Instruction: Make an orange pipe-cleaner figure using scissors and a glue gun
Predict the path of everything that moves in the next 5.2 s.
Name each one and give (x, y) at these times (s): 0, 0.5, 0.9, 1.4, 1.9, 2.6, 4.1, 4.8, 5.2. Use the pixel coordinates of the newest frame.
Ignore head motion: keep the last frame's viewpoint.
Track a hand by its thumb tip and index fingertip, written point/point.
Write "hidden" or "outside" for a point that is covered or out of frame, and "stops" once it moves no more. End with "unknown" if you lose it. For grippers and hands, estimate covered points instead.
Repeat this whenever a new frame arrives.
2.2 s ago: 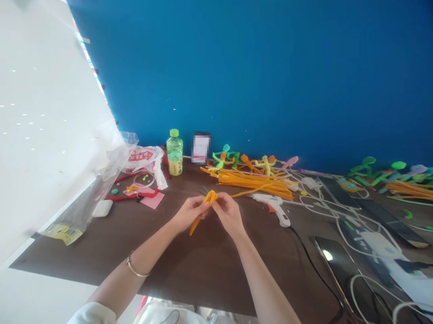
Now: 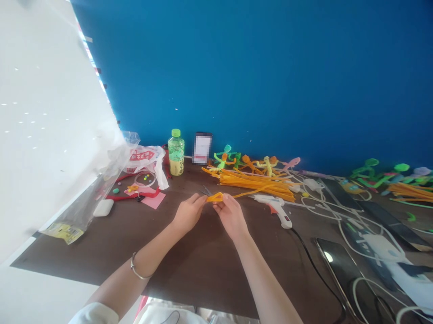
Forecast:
folded orange pipe-cleaner figure: (211, 199) (210, 199) (209, 201) (208, 201) (209, 201) (209, 205) (200, 199) stops
long orange pipe cleaner: (256, 191) (256, 191) (256, 191) (256, 191) (256, 191) (256, 191) (262, 191) (295, 181) (326, 171)
left hand: (204, 202)/(208, 199) (201, 202)/(208, 194) (199, 203)/(207, 196) (203, 203)/(208, 199) (210, 201)/(211, 209) (212, 203)/(212, 209) (202, 197)/(206, 200) stops
right hand: (223, 195)/(220, 199) (217, 201)/(217, 197) (213, 201)/(212, 203) (213, 198)/(213, 195) (214, 198)/(214, 195) (213, 199)/(212, 205) (230, 193)/(226, 190) (245, 174)/(236, 174) (274, 144)/(257, 138)

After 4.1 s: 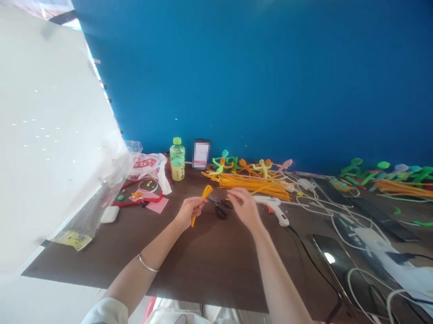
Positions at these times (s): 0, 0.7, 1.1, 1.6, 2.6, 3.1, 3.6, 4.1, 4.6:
long orange pipe cleaner: (257, 191) (284, 180) (308, 171) (259, 223) (245, 221) (242, 222) (244, 220) (239, 215) (237, 217)
right hand: (228, 194)/(225, 192) (241, 177)/(233, 177) (264, 149)/(249, 144) (231, 201)/(227, 199) (216, 199)/(209, 198) (211, 200)/(208, 198) stops

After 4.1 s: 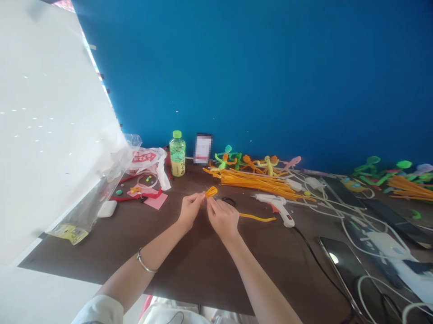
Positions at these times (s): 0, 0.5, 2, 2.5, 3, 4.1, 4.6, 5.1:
folded orange pipe-cleaner figure: (208, 195) (202, 199) (206, 204) (212, 213) (213, 206) (207, 197) (209, 201) (211, 201)
long orange pipe cleaner: (242, 215) (240, 217) (247, 213) (250, 202) (257, 204) (242, 230) (248, 233) (250, 234)
left hand: (203, 193)/(201, 206) (202, 192)/(200, 199) (208, 199)/(208, 205) (214, 208)/(211, 216) (210, 208)/(210, 211) (204, 193)/(204, 201) (207, 194)/(204, 207) (209, 199)/(207, 207)
right hand: (211, 201)/(208, 199) (210, 200)/(207, 199) (214, 202)/(212, 204) (220, 205)/(217, 210) (217, 200)/(217, 203) (208, 198)/(206, 202) (210, 202)/(207, 203) (213, 201)/(212, 202)

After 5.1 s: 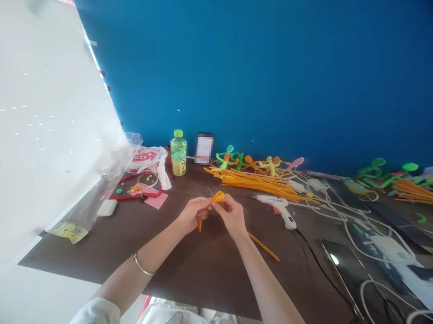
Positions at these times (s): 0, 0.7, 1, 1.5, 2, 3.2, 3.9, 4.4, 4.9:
folded orange pipe-cleaner figure: (212, 202) (211, 204) (209, 206) (211, 205) (214, 201) (213, 198) (212, 199) (210, 201) (210, 212)
long orange pipe cleaner: (251, 236) (251, 234) (250, 231) (251, 233) (251, 235) (249, 234) (251, 222) (249, 223) (254, 221)
left hand: (210, 200)/(208, 207) (211, 202)/(207, 208) (210, 203)/(207, 206) (211, 203)/(211, 204) (213, 201)/(211, 205) (209, 203)/(212, 201) (212, 199)/(211, 201) (211, 200)/(206, 206) (212, 209)/(209, 214)

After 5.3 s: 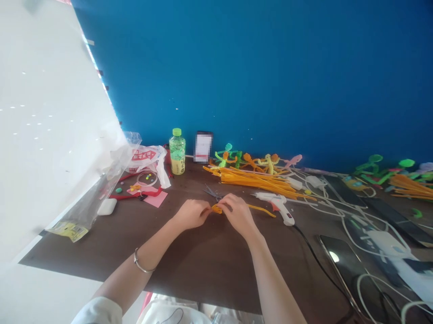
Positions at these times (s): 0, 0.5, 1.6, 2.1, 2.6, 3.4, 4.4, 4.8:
folded orange pipe-cleaner figure: (213, 209) (207, 194) (210, 209) (208, 202) (208, 194) stops
long orange pipe cleaner: (251, 206) (241, 216) (248, 206) (250, 217) (244, 228) (245, 221) (248, 223) (241, 210)
left hand: (210, 212)/(211, 215) (206, 196)/(204, 201) (210, 209)/(205, 213) (204, 203)/(202, 205) (205, 193)/(201, 200) (210, 195)/(208, 204) stops
right hand: (220, 203)/(220, 207) (214, 204)/(207, 199) (219, 203)/(214, 205) (217, 203)/(214, 204) (214, 203)/(209, 200) (220, 204)/(208, 202) (213, 207)/(209, 210) (216, 206)/(208, 208)

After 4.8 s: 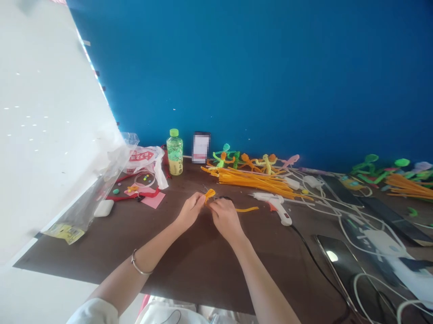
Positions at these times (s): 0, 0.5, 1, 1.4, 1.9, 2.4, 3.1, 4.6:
folded orange pipe-cleaner figure: (207, 196) (210, 198) (210, 201) (211, 201) (212, 201) (212, 202) (213, 204) (211, 200)
long orange pipe cleaner: (238, 211) (227, 195) (226, 192) (227, 193) (228, 193) (227, 193) (225, 191) (233, 192)
left hand: (204, 196)/(206, 203) (205, 202)/(205, 204) stops
right hand: (213, 206)/(205, 208) (214, 199)/(212, 199) (217, 198)/(215, 203) (217, 197)/(214, 202) (219, 197)/(215, 201) (219, 198)/(217, 204) (219, 198)/(216, 204) (225, 195)/(220, 197)

